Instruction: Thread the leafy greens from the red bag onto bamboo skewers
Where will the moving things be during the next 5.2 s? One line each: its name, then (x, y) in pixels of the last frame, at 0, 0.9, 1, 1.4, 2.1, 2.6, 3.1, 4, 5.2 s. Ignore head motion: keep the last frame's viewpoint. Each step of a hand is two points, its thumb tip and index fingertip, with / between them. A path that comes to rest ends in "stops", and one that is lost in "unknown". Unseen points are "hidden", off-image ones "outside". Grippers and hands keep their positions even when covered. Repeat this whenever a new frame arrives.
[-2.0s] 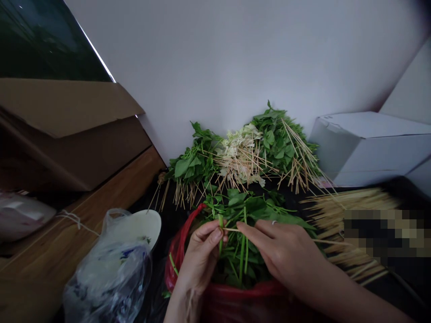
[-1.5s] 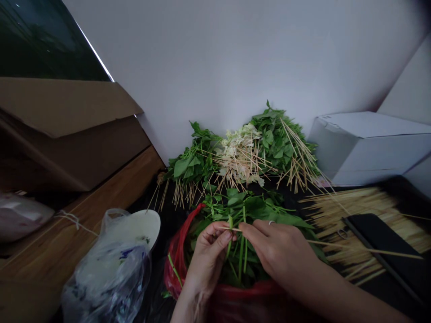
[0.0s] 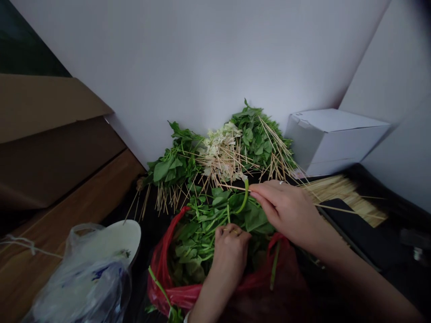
bamboo skewer: (290, 198) (284, 211) (280, 214) (280, 216) (278, 220) (279, 222) (281, 223) (276, 225) (275, 189)
curved green stem: (244, 199) (237, 217) (234, 222) (228, 223) (226, 243) (225, 246) (225, 245) (224, 245) hidden
pointed pale green leaf: hidden (217, 245) (221, 242) (222, 243) (200, 244) (198, 245) (202, 248) (211, 248) (237, 201)
left hand: (247, 240)/(258, 242) (190, 220)/(191, 225) (191, 221)/(192, 225) (202, 229)/(191, 210) (196, 225)/(196, 222) (193, 226)/(193, 223) (194, 227)/(195, 223) (206, 226)/(196, 210) (216, 242)/(216, 247)
right hand: (255, 194)/(249, 195) (247, 211)/(240, 216) (243, 217)/(239, 226) (238, 222)/(238, 232) (235, 225)/(236, 235) (237, 228)/(237, 237) (239, 228)/(233, 235) (231, 228)/(228, 237) (254, 190)/(246, 194)

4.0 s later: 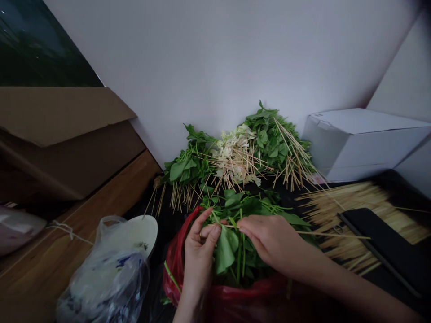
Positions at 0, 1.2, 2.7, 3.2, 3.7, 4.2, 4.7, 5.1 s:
bamboo skewer: (294, 231) (293, 193) (297, 226) (294, 227) (295, 230) (284, 235) (274, 213) (276, 214)
pointed pale green leaf: (226, 248) (252, 203) (239, 237) (238, 238) (237, 240) (237, 249) (248, 238) (245, 247)
long green stem: hidden hidden (211, 229) (212, 231) (213, 232) (228, 234) (234, 249) (231, 252)
left hand: (221, 226)/(210, 210) (229, 243)/(230, 248) (212, 227)/(217, 221) (213, 228)/(216, 222) (217, 231)/(219, 231) (227, 236)/(228, 239) (229, 235)/(225, 214) (231, 239)/(227, 228)
right hand: (245, 230)/(243, 239) (270, 193)/(262, 197) (256, 227)/(249, 235) (255, 228)/(249, 237) (255, 231)/(246, 239) (246, 235)/(241, 243) (249, 221)/(245, 232) (247, 226)/(248, 239)

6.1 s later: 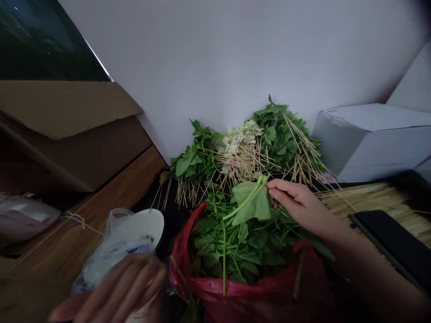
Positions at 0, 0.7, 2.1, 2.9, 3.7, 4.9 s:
bamboo skewer: (296, 191) (293, 195) (290, 220) (321, 179) (323, 178) (315, 186)
pointed pale green leaf: (254, 203) (253, 213) (249, 237) (277, 196) (278, 191) (276, 203)
long green stem: (243, 202) (241, 214) (236, 234) (266, 193) (264, 189) (262, 210)
thick green stem: (224, 257) (218, 244) (233, 237) (280, 200) (278, 194) (268, 212)
left hand: (122, 298)/(150, 321) (222, 230)/(222, 232) (236, 244)/(231, 224) (231, 231)/(239, 226) (242, 219)/(250, 219) (218, 216)/(212, 208)
right hand: (269, 191)/(263, 198) (267, 199)/(262, 208) (257, 223)/(256, 236) (295, 177)/(283, 182) (298, 174)/(286, 179) (293, 189)/(287, 198)

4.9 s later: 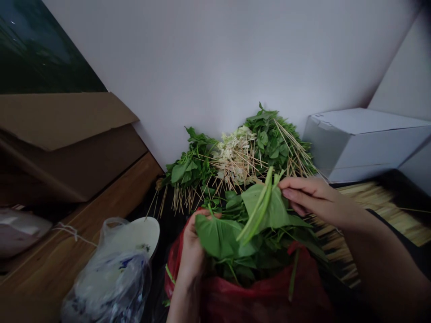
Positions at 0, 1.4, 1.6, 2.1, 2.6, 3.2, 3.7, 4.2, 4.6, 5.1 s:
bamboo skewer: (303, 189) (294, 227) (292, 227) (289, 230) (302, 192) (315, 186) (312, 186) (306, 190) (293, 214) (292, 222)
pointed pale green leaf: (267, 206) (248, 243) (249, 246) (243, 226) (238, 207) (244, 189) (243, 190) (241, 198) (232, 247) hidden
long green stem: (255, 214) (235, 234) (236, 236) hidden hidden hidden hidden hidden hidden hidden
thick green stem: (260, 215) (231, 248) (232, 250) (230, 275) hidden hidden hidden hidden hidden hidden
broad dark green leaf: (219, 235) (222, 239) (223, 241) (238, 250) (267, 199) (276, 186) (275, 187) (271, 194) (251, 236) (245, 246)
thin pale green stem: hidden hidden hidden hidden hidden hidden (248, 219) (221, 220) (218, 242) (209, 236)
left hand: (213, 221)/(207, 214) (205, 224)/(207, 214) (213, 227)/(212, 219) (227, 236)/(227, 233) (237, 247)/(230, 219) (265, 242)/(266, 240) (233, 228)/(230, 225) (210, 226)/(204, 224) (204, 228)/(201, 221) (205, 224)/(202, 212)
right hand: (282, 193)/(278, 201) (255, 226)/(261, 239) (254, 227)/(261, 241) (254, 233)/(254, 245) (271, 194)/(262, 201) (281, 183)/(273, 190) (281, 183)/(275, 192) (277, 190)/(275, 200) (267, 219)/(260, 229) (263, 225)/(259, 234)

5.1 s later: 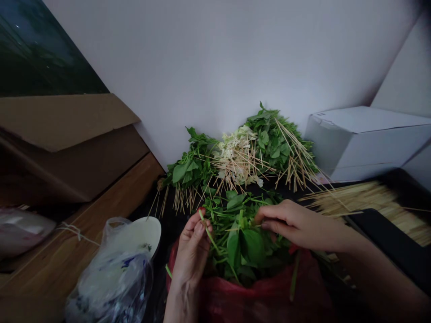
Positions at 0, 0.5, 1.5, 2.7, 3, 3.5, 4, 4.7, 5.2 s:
bamboo skewer: (293, 222) (291, 225) (293, 203) (299, 188) (300, 186) (303, 184) (301, 184) (298, 187) (297, 189)
pointed pale green leaf: hidden hidden (241, 234) (247, 214) (248, 209) (250, 204) (249, 204) (246, 209) (244, 210)
broad dark green leaf: (246, 246) (241, 245) (266, 231) (273, 209) (276, 206) (278, 201) (276, 202) (272, 205) (270, 207)
thin pale green stem: (210, 235) (220, 231) (244, 241) (247, 214) (247, 211) (249, 204) (248, 205) (245, 209) (244, 210)
left hand: (205, 224)/(203, 212) (218, 231)/(215, 225) (226, 234)/(224, 227) (206, 215)/(206, 202) (207, 216)/(210, 207) (199, 233)/(199, 234) (194, 236)/(206, 229) (200, 248)/(210, 248) (199, 236)/(204, 234)
right hand: (263, 224)/(260, 234) (262, 226)/(257, 236) (272, 211)/(269, 221) (278, 196)/(270, 202) (281, 194)/(274, 199) (283, 191)/(275, 193) (281, 191)/(272, 193) (278, 195)/(270, 198) (276, 196)/(269, 200)

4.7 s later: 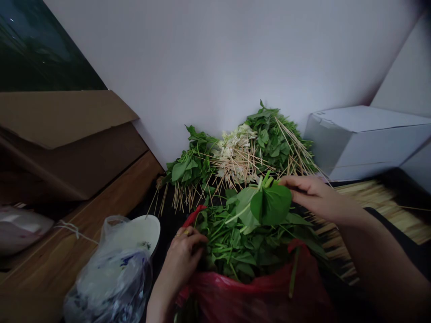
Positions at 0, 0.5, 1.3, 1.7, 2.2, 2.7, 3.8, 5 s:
bamboo skewer: (298, 186) (297, 187) (287, 216) (283, 222) (283, 223) (280, 221) (302, 179) (301, 179)
pointed pale green leaf: (245, 207) (244, 208) hidden hidden hidden hidden (240, 185) (241, 185)
broad dark green leaf: (271, 204) (270, 205) (243, 240) (237, 239) (236, 240) (237, 245) (265, 179) (265, 178)
thin pale green stem: (244, 207) (243, 208) (223, 250) (221, 242) hidden hidden hidden hidden
thick-stalked leafy sprig: hidden hidden (207, 216) (213, 219) (220, 222) (225, 227) (223, 176) (225, 175)
left hand: (200, 246)/(209, 246) (198, 234)/(203, 232) (209, 219)/(205, 209) (217, 226)/(211, 216) (222, 227)/(216, 217) (225, 233)/(226, 229) (196, 223)/(197, 221) (168, 218)/(164, 213)
right hand: (277, 193)/(270, 197) (275, 194)/(269, 198) (257, 221)/(253, 229) (255, 222)/(249, 230) (254, 224)/(250, 233) (253, 223)/(249, 234) (279, 178)/(274, 184) (278, 178)/(277, 186)

